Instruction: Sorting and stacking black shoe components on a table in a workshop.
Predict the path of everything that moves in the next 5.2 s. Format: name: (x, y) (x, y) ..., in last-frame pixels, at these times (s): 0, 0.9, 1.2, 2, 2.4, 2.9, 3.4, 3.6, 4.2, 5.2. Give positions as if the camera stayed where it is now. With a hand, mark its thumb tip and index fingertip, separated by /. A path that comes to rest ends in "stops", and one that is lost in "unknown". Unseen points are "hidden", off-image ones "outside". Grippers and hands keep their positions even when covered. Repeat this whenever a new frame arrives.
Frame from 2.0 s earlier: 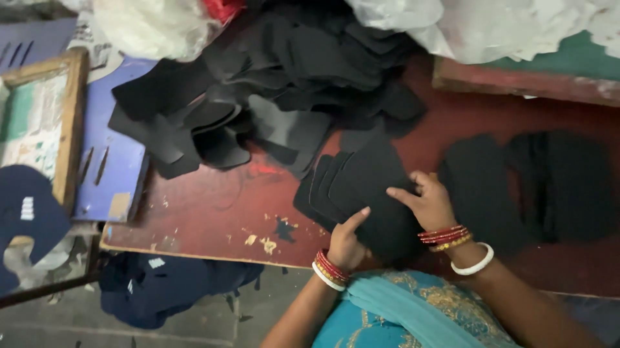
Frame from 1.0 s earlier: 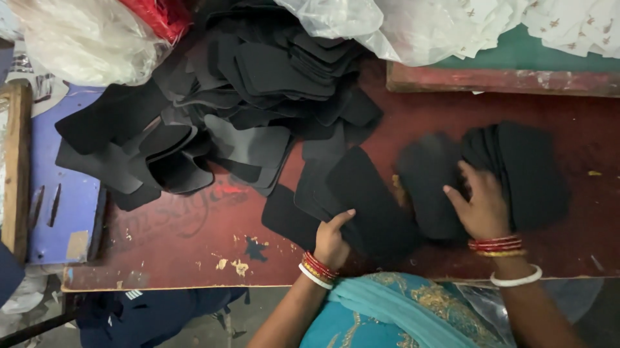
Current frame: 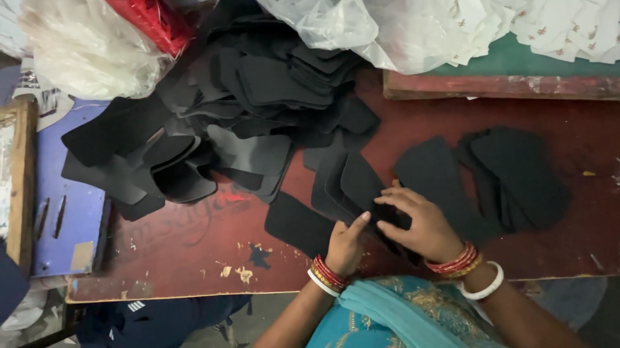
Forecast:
fanned bunch of black shoe pieces: (360, 198) (366, 199) (389, 209) (388, 201) (426, 184) (431, 186) (431, 186) hidden hidden hidden
black shoe panel: hidden (430, 180) (508, 176) (506, 175) (506, 175) (506, 175) (506, 175) (506, 175) hidden hidden
black oblong shoe panel: (302, 226) (302, 226) (302, 226) (302, 226) (306, 226) (299, 217) (299, 213) (426, 155) (521, 164) (521, 164)
dark grey shoe panel: (324, 151) (324, 151) (324, 151) (324, 151) (324, 151) (324, 151) (324, 151) (324, 151) (320, 149) (366, 198)
left hand: (361, 218)/(361, 232) (354, 214)/(373, 224) (370, 211)/(377, 207) (354, 215)/(358, 213) (286, 221)/(253, 203) (277, 214)/(253, 201) (297, 205)/(269, 178) (299, 192)/(288, 169) (346, 174)/(337, 146) (352, 210)/(344, 170)
right hand: (382, 223)/(381, 199) (425, 215)/(430, 194) (501, 181)/(521, 155) (409, 209)/(409, 191) (413, 200)/(417, 176) (323, 249)/(314, 218) (330, 233)/(328, 196) (419, 185)/(441, 171) (384, 140)/(370, 131) (383, 203)/(378, 154)

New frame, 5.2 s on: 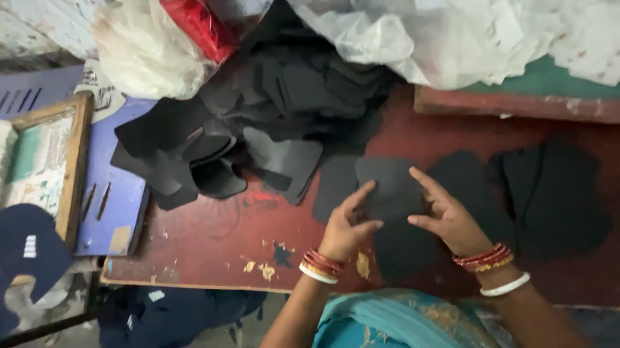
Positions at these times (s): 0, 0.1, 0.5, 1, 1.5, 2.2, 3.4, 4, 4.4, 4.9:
dark grey shoe panel: (395, 213) (389, 209) (391, 209) (373, 194) (453, 188) (465, 199) stops
black shoe panel: (335, 187) (335, 187) (335, 187) (335, 187) (334, 184) (355, 224) (377, 215) (378, 210) (386, 211) (554, 194)
black shoe panel: hidden hidden hidden hidden hidden hidden (351, 226) (355, 226) (361, 229) (373, 227)
left hand: (379, 223)/(374, 183) (373, 221)/(367, 177) (364, 204)/(366, 173) (362, 205)/(354, 161) (325, 188)/(316, 179) (344, 212)/(337, 188) (370, 203)/(393, 182) (366, 206)/(390, 187) (377, 204)/(408, 190) (372, 200)/(392, 198)
right hand: (411, 220)/(409, 170) (412, 219)/(408, 172) (413, 205)/(403, 166) (399, 200)/(401, 163) (460, 208)/(468, 176) (377, 214)/(369, 192) (389, 213)/(395, 190) (384, 212)/(390, 203) (389, 214)/(399, 199) (553, 196)/(574, 185)

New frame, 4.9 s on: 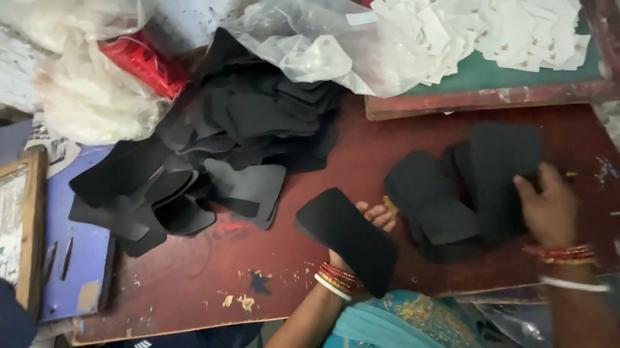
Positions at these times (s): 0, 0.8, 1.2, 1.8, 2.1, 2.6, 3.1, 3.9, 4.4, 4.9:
black shoe panel: (349, 237) (374, 221) (389, 224) (390, 227) (501, 185) (491, 176) (491, 176) hidden hidden hidden
grey-black shoe panel: (246, 183) (246, 183) (246, 183) (246, 183) (246, 183) (237, 184) (338, 214) (486, 161) (509, 173) (509, 173)
black shoe panel: hidden hidden hidden hidden hidden hidden (341, 265) (340, 250) (351, 250) (410, 201)
left hand: (346, 210)/(364, 206) (346, 214)/(370, 202) (365, 221)/(372, 227) (355, 221)/(365, 224) (333, 240)/(329, 235) (268, 198)/(260, 182) (333, 217)/(314, 199) (318, 233)/(310, 225) (334, 252)/(325, 236) (377, 240)/(382, 231)
right hand: (507, 178)/(524, 165) (389, 221)/(391, 192) (398, 219)/(399, 206) (412, 223)/(411, 195) (507, 185)/(531, 156) (494, 172)/(503, 163) (376, 211)/(374, 199) (499, 174)/(505, 155) (460, 197)/(464, 188) (430, 230)/(431, 228)

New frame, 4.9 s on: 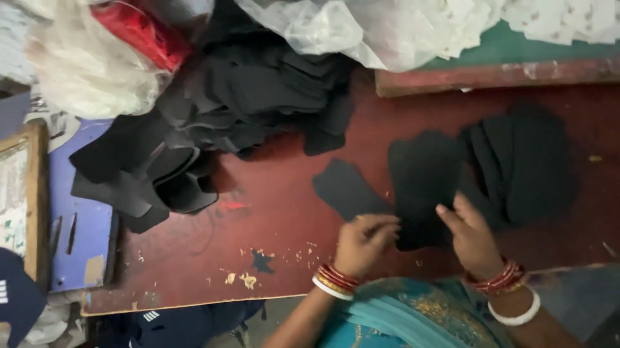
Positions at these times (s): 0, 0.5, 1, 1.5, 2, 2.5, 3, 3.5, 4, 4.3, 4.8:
black shoe panel: (424, 189) (532, 161) (534, 168) stops
small bunch of dark grey shoe panels: (351, 193) (351, 193) (362, 205) (348, 200) (335, 214) (344, 221) (360, 212) (369, 213) (420, 216) (437, 217) (451, 207)
black shoe panel: hidden hidden hidden hidden hidden (432, 169) (445, 178) stops
left hand: (389, 230)/(395, 221) (315, 225)/(318, 216) (332, 214)/(334, 206) (374, 220)/(374, 205) (359, 225)/(360, 208) (337, 215)/(344, 212) (360, 217)/(370, 211) (376, 229)/(373, 209) (409, 227)/(400, 204) (417, 230)/(412, 207) (429, 223)/(427, 206)
right hand: (444, 219)/(445, 217) (549, 172)/(576, 148) (370, 206)/(376, 175) (376, 199)/(370, 210) (364, 242)/(363, 213) (452, 174)/(452, 161) (369, 237)/(369, 202) (386, 235)/(374, 210) (411, 237)/(404, 211) (424, 239)/(417, 214) (443, 235)/(437, 202)

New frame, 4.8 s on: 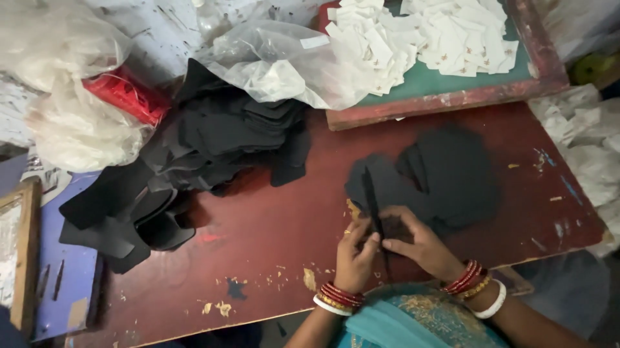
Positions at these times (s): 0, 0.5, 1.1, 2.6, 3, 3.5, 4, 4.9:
small bunch of dark grey shoe panels: (373, 211) (368, 224) (367, 210) (358, 209) stops
bunch of black shoe panels: hidden hidden hidden (221, 136) (224, 134) (246, 143) (261, 258) (289, 230)
left hand: (373, 234)/(372, 219) (340, 236)/(350, 236) (341, 220)/(351, 223) (319, 214)/(307, 209) (220, 151)/(218, 162) (250, 154)/(254, 167) (261, 284)/(255, 269) (299, 238)/(303, 224)
right hand: (384, 242)/(379, 215) (443, 192)/(450, 174) (389, 218)/(387, 204) (386, 216)/(389, 187) (412, 213)/(415, 196) (368, 215)/(366, 204) (298, 239)/(294, 231) (309, 236)/(309, 209)

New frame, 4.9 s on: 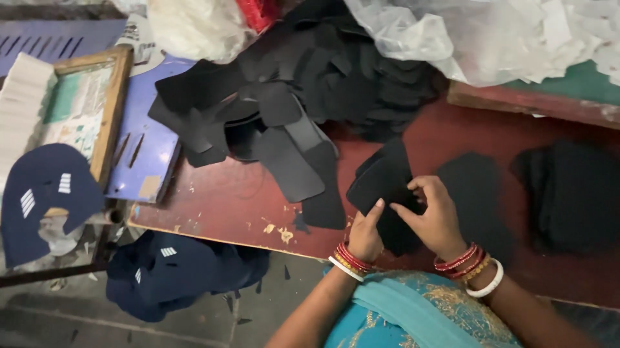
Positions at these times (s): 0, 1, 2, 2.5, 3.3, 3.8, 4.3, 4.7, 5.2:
bunch of black shoe panels: (387, 193) (372, 207) (441, 204) (436, 204) (436, 211) (413, 213) (443, 223) (459, 230) (563, 180)
black shoe panel: hidden hidden hidden hidden hidden (490, 184) (475, 189) stops
left hand: (380, 202)/(387, 189) (343, 208)/(331, 186) (437, 212)/(449, 205) (427, 198)/(451, 203) (424, 199)/(436, 199) (400, 211)/(404, 198) (427, 219)/(430, 207) (428, 218)/(443, 213) (336, 199)/(331, 192)
right hand: (396, 205)/(411, 179) (398, 203)/(397, 181) (453, 231)/(474, 199) (454, 198)/(462, 172) (457, 240)/(462, 203) (496, 215)/(497, 185) (468, 227)/(468, 203) (536, 211)/(549, 188) (585, 190)/(609, 180)

